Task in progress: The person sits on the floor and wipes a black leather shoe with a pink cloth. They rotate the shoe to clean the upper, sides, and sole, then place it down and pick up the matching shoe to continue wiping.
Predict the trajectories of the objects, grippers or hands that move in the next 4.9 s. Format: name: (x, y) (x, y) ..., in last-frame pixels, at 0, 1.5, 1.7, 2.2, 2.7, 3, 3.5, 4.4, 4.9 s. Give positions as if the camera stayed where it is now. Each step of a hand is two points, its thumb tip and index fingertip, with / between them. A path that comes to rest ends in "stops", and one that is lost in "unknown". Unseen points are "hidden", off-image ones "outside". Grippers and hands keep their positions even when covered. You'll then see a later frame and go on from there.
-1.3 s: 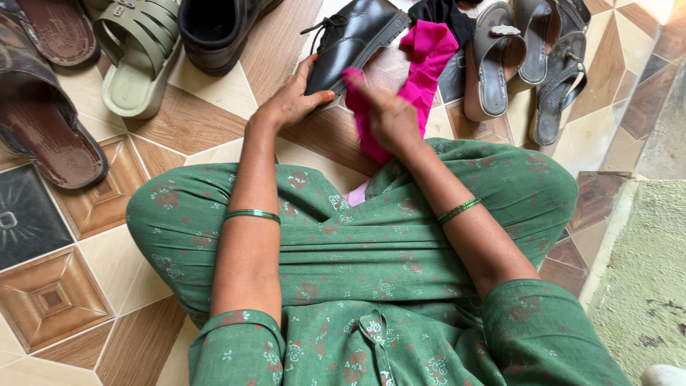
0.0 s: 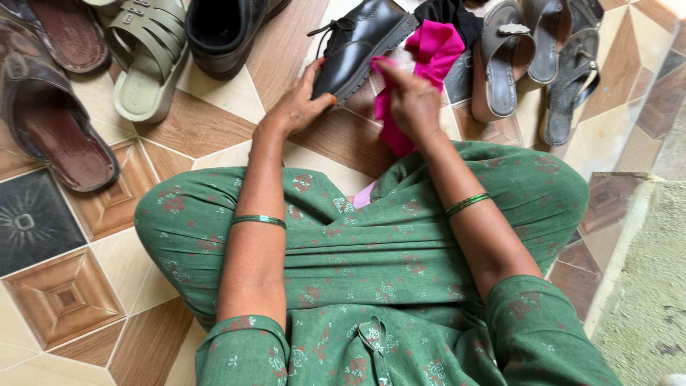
black leather lace-up shoe: (360, 45) (360, 44) (360, 41) (361, 40) (356, 58) (349, 55) (347, 81) (322, 88) (321, 89)
left hand: (333, 103)/(317, 56) (337, 107)/(319, 61) (339, 108)/(321, 59) (341, 111)/(319, 57) (345, 119)/(321, 61) (342, 106)/(317, 56) (346, 97)/(313, 68) (334, 63)/(321, 72) (337, 61)/(327, 70)
right hand: (398, 88)/(377, 60) (375, 71)/(368, 61) (362, 82)/(356, 71) (355, 85)/(344, 77) (377, 56)/(367, 43) (374, 73)/(364, 64) (378, 70)/(373, 62) (362, 100)/(356, 91) (349, 125)/(345, 110)

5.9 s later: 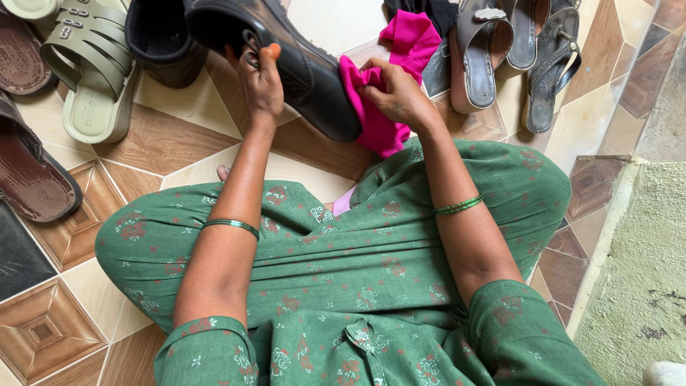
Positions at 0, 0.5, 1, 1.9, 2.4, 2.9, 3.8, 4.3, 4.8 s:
black leather lace-up shoe: (292, 66) (320, 90) (332, 115) (323, 107) (304, 96) (317, 102) (288, 85) (304, 92) (289, 83)
pink cloth: (386, 86) (399, 75) (395, 69) (397, 73) (392, 98) (403, 77) (393, 92) (405, 92) (385, 91)
left hand: (264, 46)/(276, 51) (302, 65)/(311, 72) (345, 88)/(337, 100) (328, 74)/(314, 88) (306, 56)/(302, 68) (311, 61)/(306, 74) (308, 92)/(255, 93) (321, 87)/(269, 81) (272, 65)/(267, 66)
right hand: (360, 91)/(361, 82) (348, 77)/(353, 69) (367, 43)/(378, 27) (354, 59)/(360, 49) (345, 132)/(342, 119) (343, 87)/(345, 74) (341, 129)/(344, 117) (339, 97)/(345, 82) (339, 130)/(343, 119)

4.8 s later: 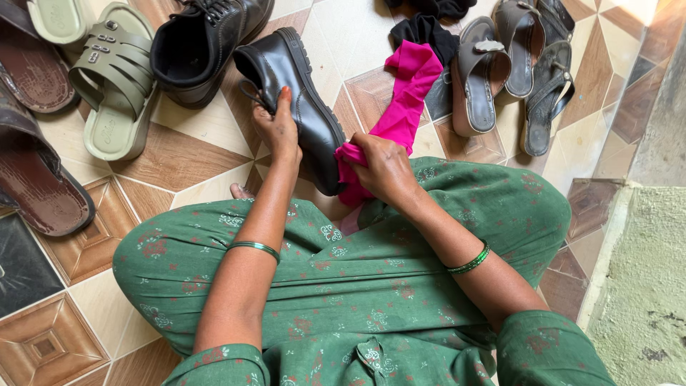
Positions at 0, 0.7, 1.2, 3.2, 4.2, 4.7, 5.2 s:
pink cloth: (397, 120) (398, 96) (385, 92) (376, 91) (378, 86) (380, 101) (374, 83)
left hand: (285, 90)/(279, 91) (291, 87)/(286, 83) (303, 92)/(301, 85) (299, 91)/(297, 87) (293, 87)/(291, 88) (294, 87)/(292, 84) (299, 86)/(296, 92)
right hand: (350, 156)/(355, 145) (333, 108)/(334, 99) (317, 59)/(324, 44) (330, 36)/(333, 28) (321, 28)/(322, 25) (313, 103)/(323, 91) (318, 35)/(327, 25)

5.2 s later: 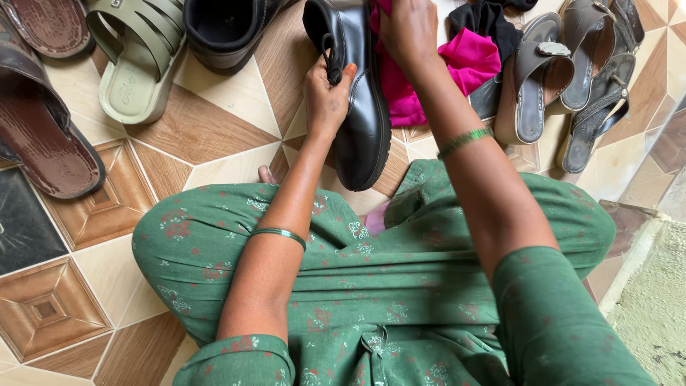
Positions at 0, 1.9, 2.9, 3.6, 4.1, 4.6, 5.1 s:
black leather lace-up shoe: (356, 91) (350, 91) (352, 93) (354, 92) (346, 91) (350, 104) (348, 109)
pink cloth: (431, 73) (425, 79) (439, 93) (445, 100) (440, 117) (449, 129) (446, 126)
left hand: (353, 65)/(349, 71) (343, 61)/(343, 62) (344, 59)/(340, 63) (349, 59)/(341, 57) (340, 58)/(323, 84) (342, 81)/(298, 52) (344, 173)/(367, 93)
right hand: (382, 12)/(393, 2) (369, 18)/(381, 2) (366, 68)/(374, 52) (373, 75)/(380, 62) (387, 155)/(390, 141) (396, 161)/(391, 148) (385, 139)/(387, 131)

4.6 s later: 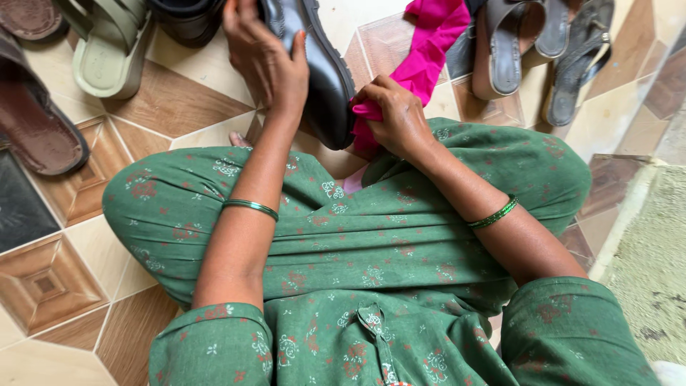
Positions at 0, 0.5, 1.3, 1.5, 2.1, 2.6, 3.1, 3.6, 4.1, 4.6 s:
black leather lace-up shoe: (311, 56) (312, 63) (308, 59) (308, 57) (305, 55) (310, 53) (320, 47) (331, 56) (340, 57) (297, 46)
pink cloth: (416, 70) (414, 68) (408, 62) (408, 60) (408, 61) (397, 69) (411, 73) (429, 67) (461, 60) (429, 56)
left hand: (300, 31)/(245, 0) (317, 133)/(330, 42) (318, 131)/(328, 41) (319, 135)/(319, 40) (321, 130)/(315, 23) (329, 122)/(327, 24) (334, 86)/outside (349, 53)/(317, 42) (337, 32)/(328, 26) (306, 33)/(276, 26)
right hand: (365, 112)/(358, 98) (352, 90)/(352, 80) (337, 83)/(336, 67) (327, 50)/(329, 31) (338, 74)/(338, 63) (359, 97)/(360, 87) (369, 84)/(367, 72) (446, 40)/(443, 13) (457, 45)/(451, 23) (404, 54)/(406, 39)

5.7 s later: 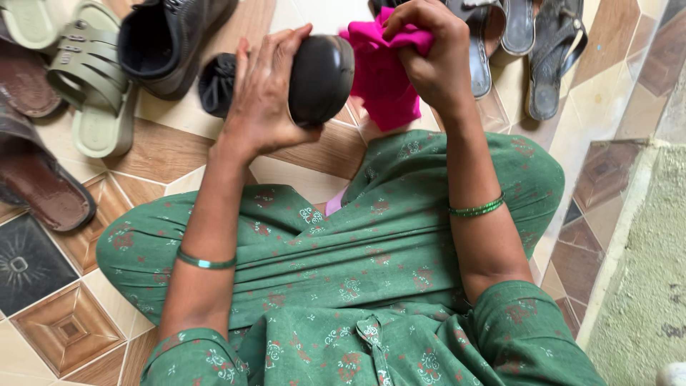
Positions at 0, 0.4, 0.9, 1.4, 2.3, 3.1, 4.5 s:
black leather lace-up shoe: (295, 80) (300, 97) (298, 97) (296, 95) (276, 81) (293, 90) (271, 62)
pink cloth: (386, 66) (353, 57) (355, 58) (352, 54) (370, 74) (378, 73) (316, 48)
left hand: (318, 132)/(306, 29) (322, 155)/(322, 49) (317, 154)/(317, 52) (318, 150)/(320, 51) (313, 133)/(293, 21) (325, 148)/(319, 43) (332, 92)/outside
right hand: (400, 41)/(391, 30) (365, 69)/(354, 65) (363, 72)/(356, 72) (365, 68)/(355, 64) (389, 37)/(397, 35) outside/(387, 7) outside

